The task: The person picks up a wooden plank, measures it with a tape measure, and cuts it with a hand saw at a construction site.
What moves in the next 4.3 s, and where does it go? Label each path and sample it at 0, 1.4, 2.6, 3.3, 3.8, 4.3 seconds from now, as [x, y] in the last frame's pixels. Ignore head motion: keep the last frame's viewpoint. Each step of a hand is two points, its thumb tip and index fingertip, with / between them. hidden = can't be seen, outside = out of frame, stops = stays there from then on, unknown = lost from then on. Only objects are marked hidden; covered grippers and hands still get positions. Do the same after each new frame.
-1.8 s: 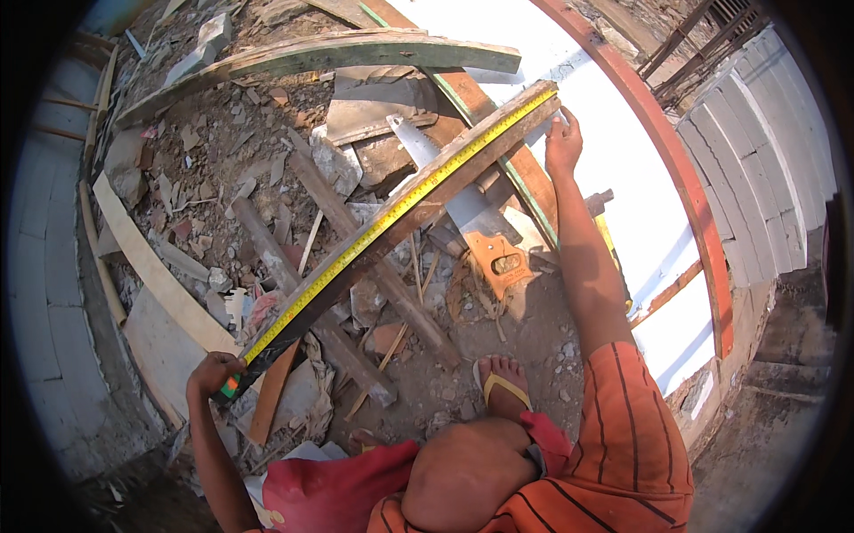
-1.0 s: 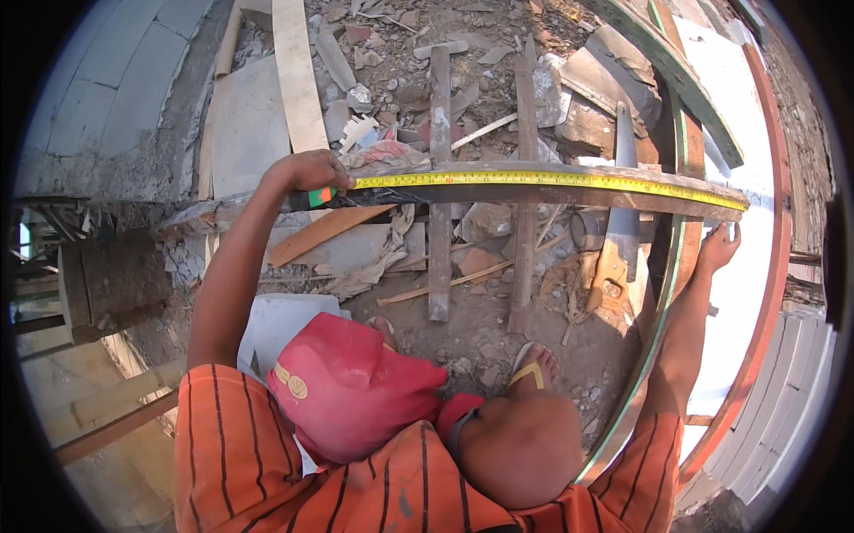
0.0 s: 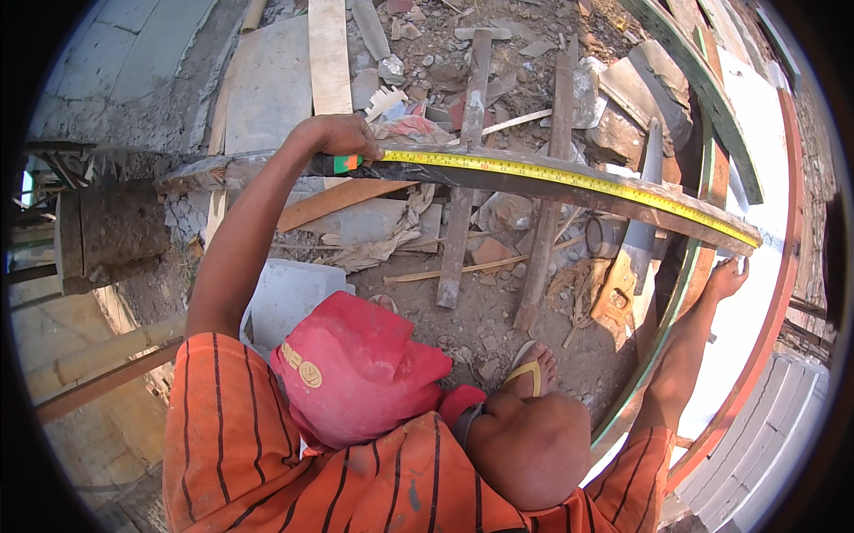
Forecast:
tape measure with green and orange case: [342, 164] [340, 163] [325, 158] [342, 163] [351, 173] [363, 176]
right hand: [734, 256]/[743, 256] [734, 258]/[736, 253] [705, 269]/[713, 263] [585, 211]/[589, 199] [466, 150]/[474, 132] [479, 139]/[473, 128]

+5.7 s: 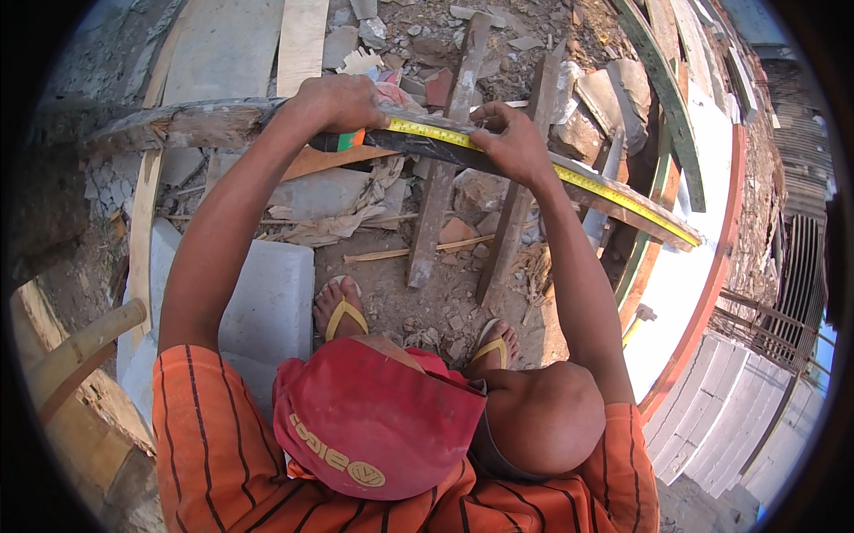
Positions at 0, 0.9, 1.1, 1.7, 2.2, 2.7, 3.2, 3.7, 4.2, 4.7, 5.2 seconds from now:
tape measure with green and orange case: [343, 140] [341, 140] [340, 140] [342, 140] [338, 150] [349, 236] [367, 255] [385, 259] [400, 268] [385, 260] [411, 272]
left hand: [381, 123]/[360, 120] [382, 123]/[359, 119] [381, 123]/[359, 120] [382, 124]/[362, 116] [380, 132]/[359, 129] [391, 230]/[375, 224] [406, 256]/[391, 251] [421, 269]/[420, 231] [425, 274]/[431, 232] [405, 271]/[419, 231] [434, 280]/[443, 240]
right hand: [478, 137]/[482, 118] [478, 134]/[481, 122] [477, 135]/[481, 124] [478, 136]/[479, 121] [476, 136]/[478, 121] [471, 137]/[481, 117] [469, 155]/[481, 116] [489, 252]/[493, 242] [472, 253]/[478, 235] [517, 285]/[522, 272] [494, 264]/[505, 228]

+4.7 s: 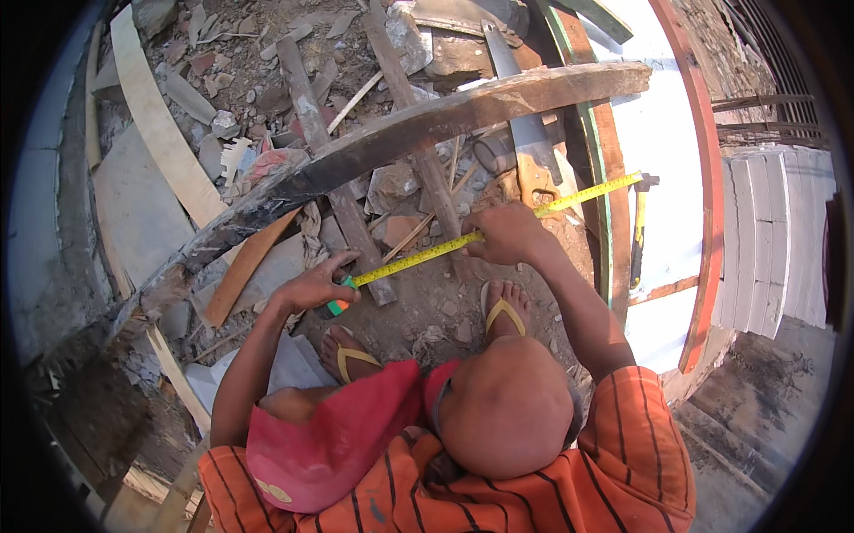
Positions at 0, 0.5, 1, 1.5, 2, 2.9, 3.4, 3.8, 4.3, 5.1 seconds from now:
tape measure with green and orange case: [339, 301] [358, 301] [453, 256] [656, 239] stops
long weathered plank with black stain: [307, 180] [307, 180] [307, 180] [307, 180] [307, 180] [300, 180] [383, 107] [387, 110] [383, 115] [390, 115]
hand saw with wooden handle: [530, 137] [530, 137] [530, 137] [530, 137] [530, 137] [530, 137] [529, 133] [535, 140] [592, 250] [515, 192]
left hand: [359, 300]/[361, 255] [384, 295]/[383, 249] [413, 252]/[412, 227] [206, 241]/[203, 214] [177, 441]/[170, 431] [264, 222]/[254, 182] [353, 144]/[346, 99] [378, 142]/[369, 93] [414, 79]/[389, 71] [430, 75]/[392, 91]
right hand: [470, 248]/[473, 230] [417, 252]/[401, 215] [453, 259]/[452, 229] [656, 237]/[674, 232] [596, 154]/[606, 148] [618, 248]/[619, 241] [527, 225]/[527, 201] [526, 220]/[533, 207] [613, 370]/[612, 360] [536, 362]/[534, 349]

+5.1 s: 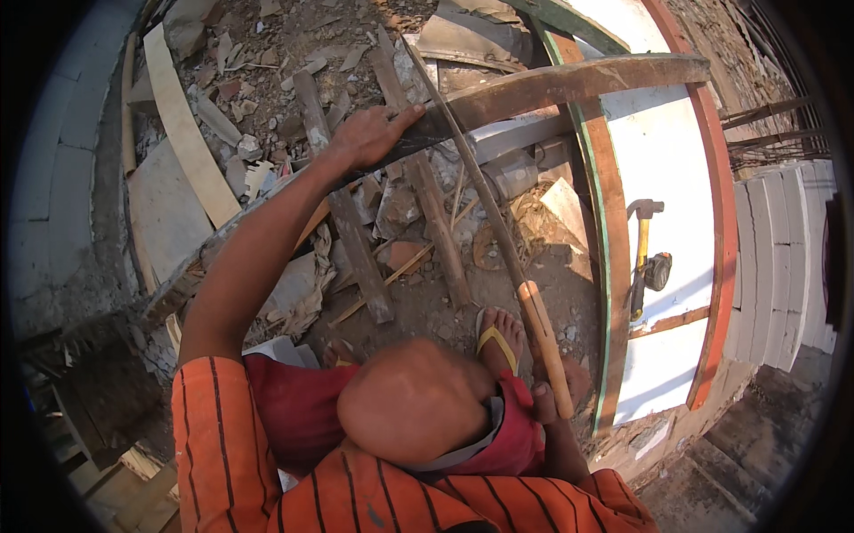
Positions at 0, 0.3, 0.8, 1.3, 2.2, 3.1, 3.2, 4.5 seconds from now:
long weathered plank with black stain: [390, 147] [394, 140] [389, 140] [390, 146] [377, 121] [381, 122] stops
hand saw with wooden handle: [496, 220] [494, 236] [448, 168] [448, 182] [408, 104] [401, 107] [402, 133] [435, 206]
left hand: [417, 110]/[389, 124] [419, 110]/[388, 126] [419, 108]/[386, 137] [421, 113]/[391, 138] [404, 105]/[371, 113] [395, 153]/[367, 125] stops
right hand: [523, 389]/[525, 376] [522, 396]/[529, 384] [481, 309]/[494, 301] [488, 321]/[501, 317] [449, 210]/[460, 187] [435, 189]/[454, 144] [450, 227]/[469, 177] [501, 348]/[525, 294]

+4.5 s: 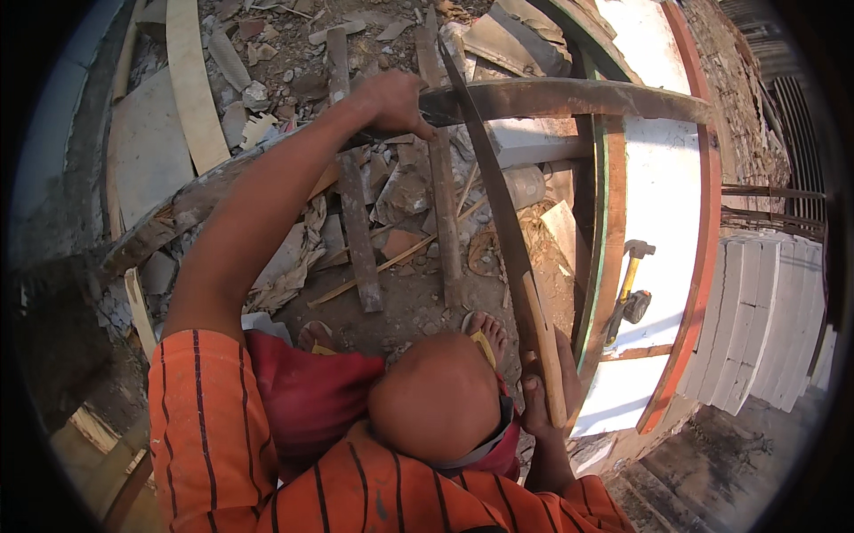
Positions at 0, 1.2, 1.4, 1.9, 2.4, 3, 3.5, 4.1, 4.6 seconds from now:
long weathered plank with black stain: [424, 108] [436, 114] [427, 110] [429, 114] [436, 114] [435, 112] [439, 113] [403, 120] [385, 125]
hand saw with wooden handle: [504, 220] [482, 116] [495, 200] [481, 134] [478, 105] [478, 112] [478, 98] [476, 80] [471, 109]
left hand: [426, 138]/[408, 100] [440, 142]/[427, 99] [429, 139]/[419, 98] [433, 143]/[419, 104] [438, 144]/[420, 103] [439, 145]/[419, 106] [440, 144]/[420, 106] [444, 140]/[422, 110] [448, 144]/[425, 113]
right hand: [523, 361]/[545, 313] [509, 248]/[530, 206] [521, 340]/[540, 293] [515, 259]/[534, 219] [505, 212]/[527, 169] [510, 228]/[533, 187] [503, 217]/[526, 184] [501, 165]/[514, 137] [520, 225]/[526, 192]

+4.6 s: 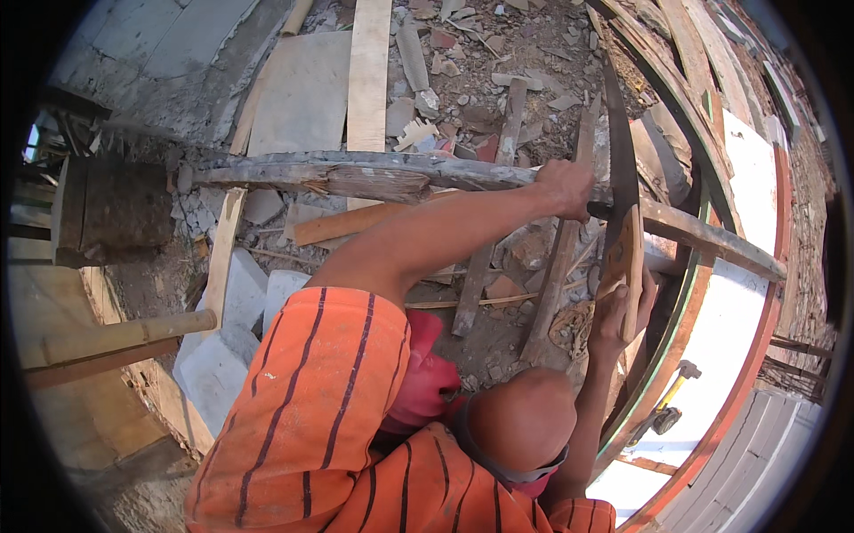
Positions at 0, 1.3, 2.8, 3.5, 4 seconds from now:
long weathered plank with black stain: [540, 185] [576, 188] [568, 208] [574, 203] [576, 196]
hand saw with wooden handle: [624, 207] [620, 256] [600, 314] [611, 291] [628, 238]
left hand: [585, 224]/[575, 189] [575, 217]/[563, 186] [565, 233]/[561, 200] [568, 228]/[572, 189] [569, 219]/[574, 180]
right hand: [629, 308]/[635, 286] [607, 355]/[632, 328] [591, 409]/[609, 385] [596, 388]/[617, 360] [611, 333]/[639, 306]

